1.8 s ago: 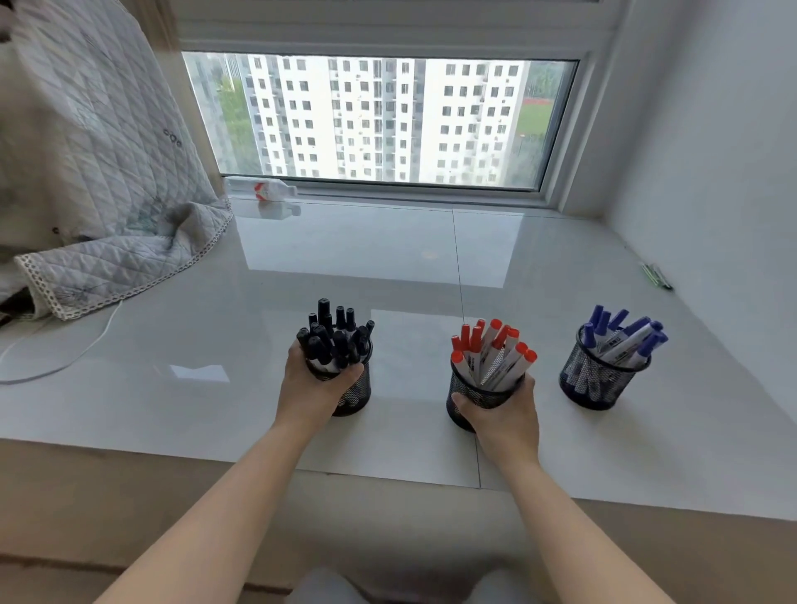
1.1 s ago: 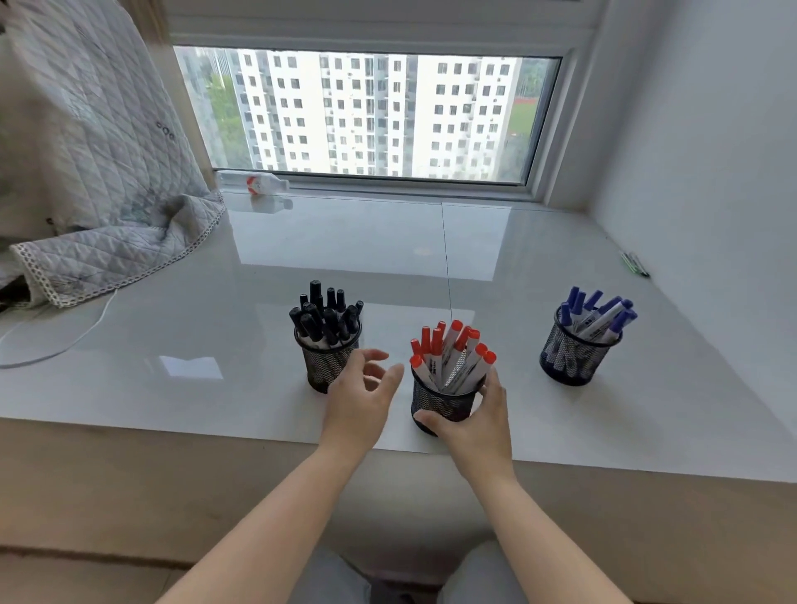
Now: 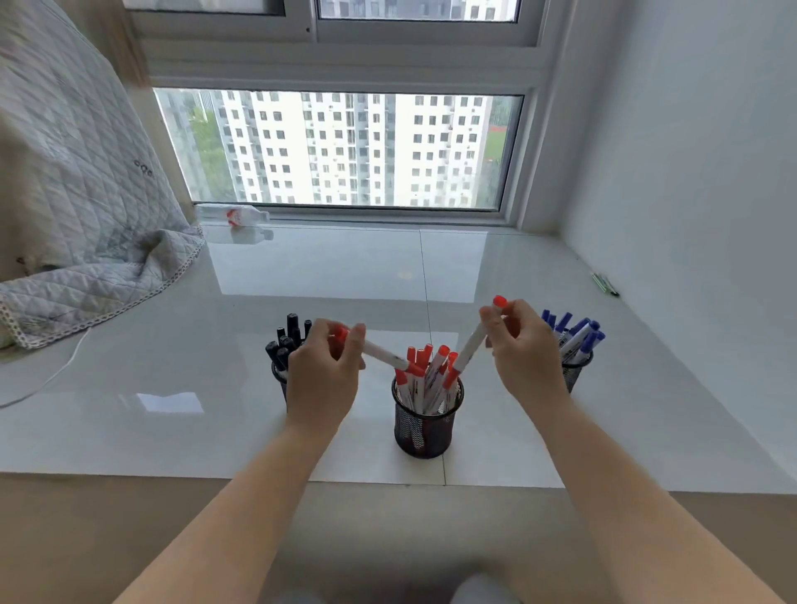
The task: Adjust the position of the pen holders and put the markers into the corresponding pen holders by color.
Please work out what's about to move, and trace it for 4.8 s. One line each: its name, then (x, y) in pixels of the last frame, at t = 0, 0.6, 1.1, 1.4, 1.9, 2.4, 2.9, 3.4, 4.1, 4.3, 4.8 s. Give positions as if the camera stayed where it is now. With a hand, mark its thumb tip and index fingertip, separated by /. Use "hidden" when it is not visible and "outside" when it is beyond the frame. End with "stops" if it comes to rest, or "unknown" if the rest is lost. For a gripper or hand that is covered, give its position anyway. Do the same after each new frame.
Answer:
red-capped white marker: (381, 354) (358, 335) (350, 345) (353, 358) (364, 361) (380, 361) (408, 384) (411, 396) (416, 408) stops
red-capped white marker: (474, 341) (516, 314) (441, 367) (437, 379) (437, 390) (441, 405) (449, 406) stops
slim red-capped white marker: hidden hidden hidden hidden hidden hidden hidden hidden hidden (435, 385) (433, 351)
left hand: (359, 321)/(355, 338) (385, 351)/(388, 340) (368, 346)/(377, 356) (373, 360)/(368, 358) (365, 349)/(372, 354) (390, 358)/(361, 327) (411, 368)/(401, 342) (409, 389)/(411, 374) (438, 352)/(458, 344) (446, 357)/(455, 356) (437, 322)/(440, 316)
right hand: (483, 304)/(484, 319) (485, 327)/(485, 317) (427, 377)/(425, 371) (412, 379)/(418, 384) (434, 382)/(435, 352) (450, 393)/(443, 378) (463, 374)/(461, 375) (460, 371)/(459, 378) (463, 386)/(450, 382) (461, 385)/(452, 382) (467, 362)/(467, 357)

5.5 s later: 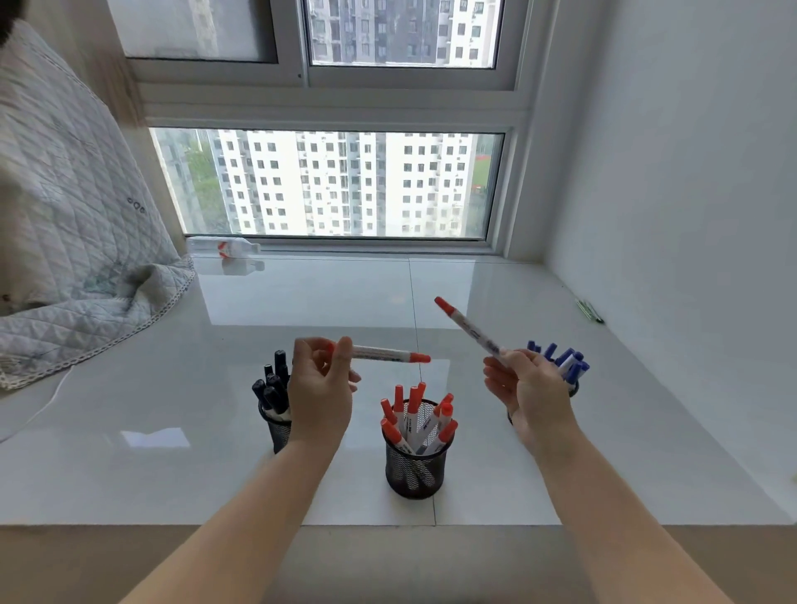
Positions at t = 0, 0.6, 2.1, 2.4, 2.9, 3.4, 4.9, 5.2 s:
slim red-capped white marker: (380, 355) (377, 347) (363, 389) (378, 401) (388, 409) (408, 434) hidden hidden
red-capped white marker: (473, 331) (500, 352) (435, 430) hidden hidden hidden hidden hidden
red-capped white marker: hidden hidden hidden hidden hidden (445, 424) (487, 400) (471, 400)
left hand: (344, 335)/(335, 349) (390, 383)/(390, 367) (372, 382)/(378, 391) (387, 392)/(389, 398) (399, 410)/(376, 356) (406, 426)/(409, 416) (445, 446)/(401, 396) (443, 447)/(399, 396)
right hand: (502, 350)/(500, 350) (471, 358)/(466, 357) (440, 409)/(438, 410) (398, 449)/(410, 433) (427, 444)/(422, 430) (448, 408)/(450, 402) (458, 407)/(452, 408) (451, 410)/(466, 384)

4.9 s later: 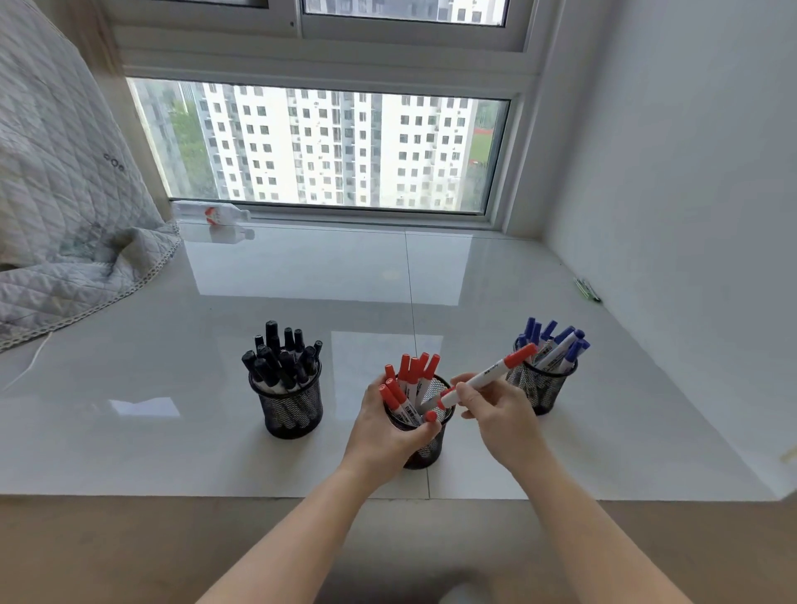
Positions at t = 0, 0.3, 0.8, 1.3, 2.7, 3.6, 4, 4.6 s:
mesh pen holder with red markers: (420, 432) (417, 433) (415, 433) (414, 432) (385, 397) (397, 399) stops
mesh pen holder with blue markers: (543, 381) (543, 381) (543, 381) (543, 381) (535, 378) (488, 441) stops
red-capped white marker: (487, 376) (471, 376) (459, 378) (427, 398) hidden hidden hidden hidden
left hand: (442, 422)/(398, 371) (440, 423)/(395, 370) (438, 423)/(394, 371) (435, 424)/(398, 374) (401, 408)/(346, 381) (450, 409)/(441, 395) (479, 359)/(486, 356) (522, 379)/(523, 375)
right hand: (457, 383)/(451, 384) (449, 386)/(466, 360) (460, 353)/(458, 359) (442, 382)/(437, 355) (510, 377)/(549, 360) (460, 447)/(499, 407) (538, 396)/(536, 390) (516, 390)/(517, 392)

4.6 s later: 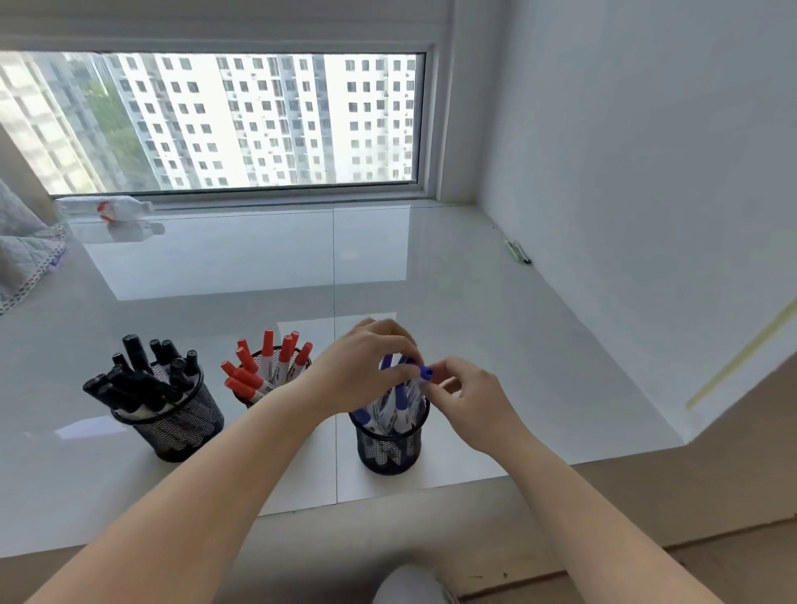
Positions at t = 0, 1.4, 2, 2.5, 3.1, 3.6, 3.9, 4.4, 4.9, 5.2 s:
blue-capped white marker: (401, 390) (258, 309) (258, 341) (284, 364) (326, 389) (348, 420) (360, 433) (341, 435) stops
blue-capped white marker: (416, 391) (465, 316) (442, 370) (421, 400) (408, 415) (410, 415) (410, 415) hidden hidden hidden
slim blue-capped white marker: hidden hidden hidden hidden (405, 388) (405, 388) (405, 388) (409, 381) (420, 369) (449, 317)
left hand: (420, 365)/(424, 359) (286, 325)/(301, 325) (324, 338)/(342, 354) (350, 359)/(332, 349) (366, 374)/(324, 322) (374, 382)/(365, 353) (381, 399)/(374, 383) (412, 435)/(349, 363) (422, 429)/(381, 376) (420, 429)/(381, 376)
right hand: (416, 377)/(417, 379) (458, 336)/(453, 329) (424, 383)/(416, 392) (418, 389)/(427, 378) (419, 394)/(411, 395) (423, 390)/(418, 396) (419, 385)/(421, 398) (410, 364)/(415, 362) (427, 343)/(430, 349) (496, 304)/(492, 315)

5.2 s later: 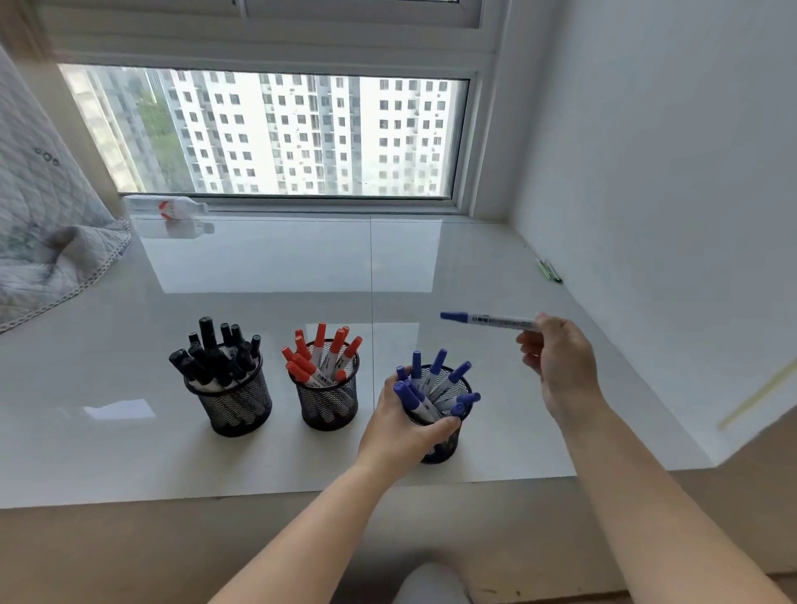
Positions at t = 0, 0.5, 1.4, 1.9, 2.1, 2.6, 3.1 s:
mesh pen holder with blue markers: (436, 426) (433, 427) (424, 427) (416, 425) (413, 423) (405, 412) (397, 386)
slim blue-capped white marker: (492, 321) (500, 349) (466, 367) (433, 387) hidden hidden hidden
left hand: (460, 422)/(423, 373) (457, 423)/(425, 378) (449, 424)/(418, 382) (440, 423)/(411, 375) (434, 421)/(404, 376) (393, 418)/(379, 391) (356, 467)/(357, 447)
right hand: (537, 313)/(532, 322) (462, 366)/(468, 358) (467, 349)/(467, 357) (450, 375)/(433, 365) (456, 416)/(453, 373) (383, 423)/(416, 386) (380, 396)/(413, 365)

